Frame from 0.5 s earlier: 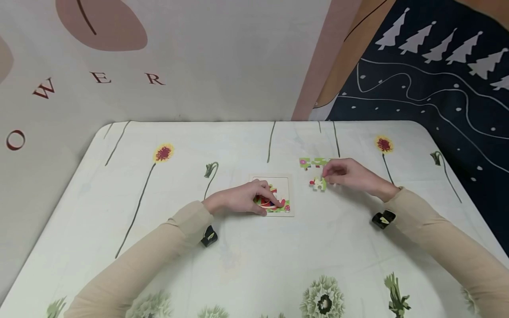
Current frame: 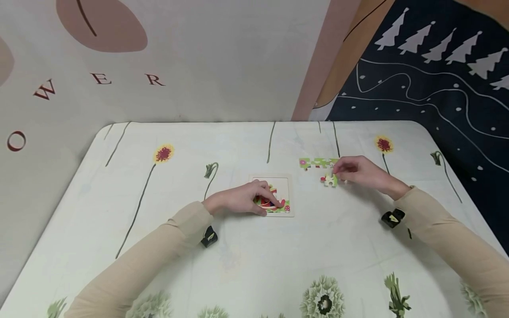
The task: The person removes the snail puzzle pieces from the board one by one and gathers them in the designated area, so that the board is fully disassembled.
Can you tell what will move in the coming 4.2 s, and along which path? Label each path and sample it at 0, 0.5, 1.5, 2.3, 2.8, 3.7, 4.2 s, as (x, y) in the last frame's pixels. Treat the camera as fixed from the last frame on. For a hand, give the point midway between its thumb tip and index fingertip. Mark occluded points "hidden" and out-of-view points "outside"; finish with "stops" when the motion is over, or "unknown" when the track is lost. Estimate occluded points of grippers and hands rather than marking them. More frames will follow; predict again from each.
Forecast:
left hand: (265, 212) (265, 212) (266, 212) (265, 212) (266, 212) (253, 209) (253, 208)
right hand: (327, 175) (334, 171) (335, 170) (335, 170) (326, 169) (298, 177) (285, 181)

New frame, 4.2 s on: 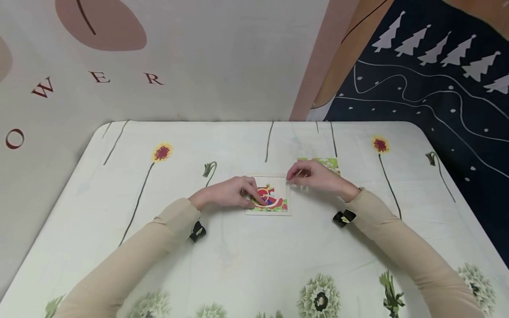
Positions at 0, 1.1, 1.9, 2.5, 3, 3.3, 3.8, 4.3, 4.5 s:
red and yellow snail shell puzzle piece: (267, 193) (267, 193) (267, 192) (267, 192) (267, 192) (266, 191) (268, 191) (277, 188) (283, 185)
right hand: (283, 181) (262, 184) (262, 187) (263, 185) (263, 185) (262, 185) (264, 182) (274, 178) (280, 176)

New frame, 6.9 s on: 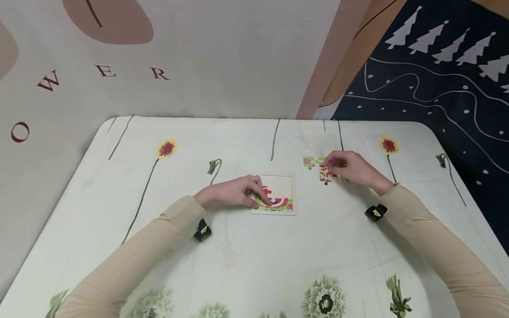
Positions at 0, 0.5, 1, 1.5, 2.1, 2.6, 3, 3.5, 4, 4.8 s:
right hand: (320, 168) (321, 168) (321, 170) (322, 172) (308, 175) (293, 178) (282, 177) (271, 177) (263, 184) (260, 189)

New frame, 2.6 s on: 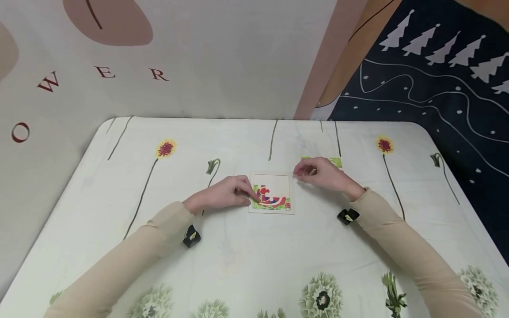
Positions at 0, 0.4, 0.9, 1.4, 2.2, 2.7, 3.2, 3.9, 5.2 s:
green puzzle edge piece with red shell patch: (261, 190) (261, 190) (261, 190) (261, 190) (261, 190) (261, 189) (265, 187) (278, 181) (306, 172)
right hand: (291, 177) (279, 176) (269, 177) (261, 183) (259, 188) (257, 188) (262, 184) (277, 177) (302, 167)

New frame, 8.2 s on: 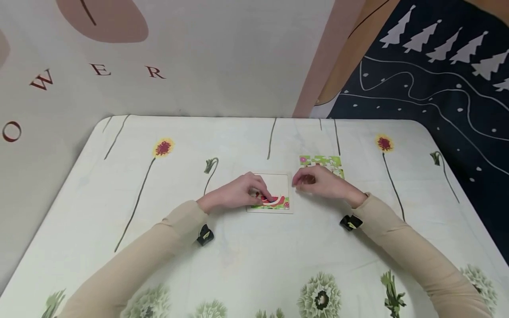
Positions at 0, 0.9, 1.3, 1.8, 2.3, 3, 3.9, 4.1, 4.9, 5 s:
green puzzle corner piece with red mushroom: (284, 202) (284, 202) (283, 202) (284, 201) (292, 196) (310, 192) (334, 189) (337, 189) (343, 188) (343, 188)
right hand: (290, 187) (280, 196) (278, 196) (278, 196) (287, 189) (306, 185) (329, 182) (332, 182) (336, 181) (336, 181)

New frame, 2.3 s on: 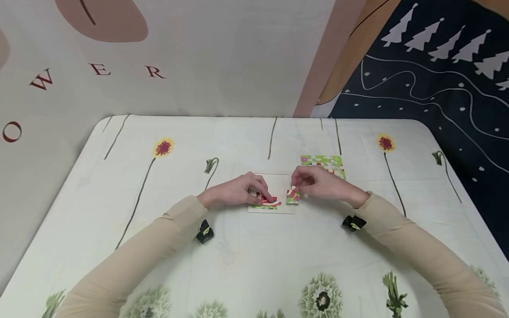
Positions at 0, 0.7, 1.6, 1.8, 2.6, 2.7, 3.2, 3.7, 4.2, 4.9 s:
green puzzle corner piece with red mushroom: (293, 196) (311, 193) (335, 190) (338, 189) (344, 188) stops
right hand: (288, 189) (306, 185) (330, 182) (333, 182) (337, 181) (337, 182) (338, 182) (338, 183) (330, 181) (301, 183)

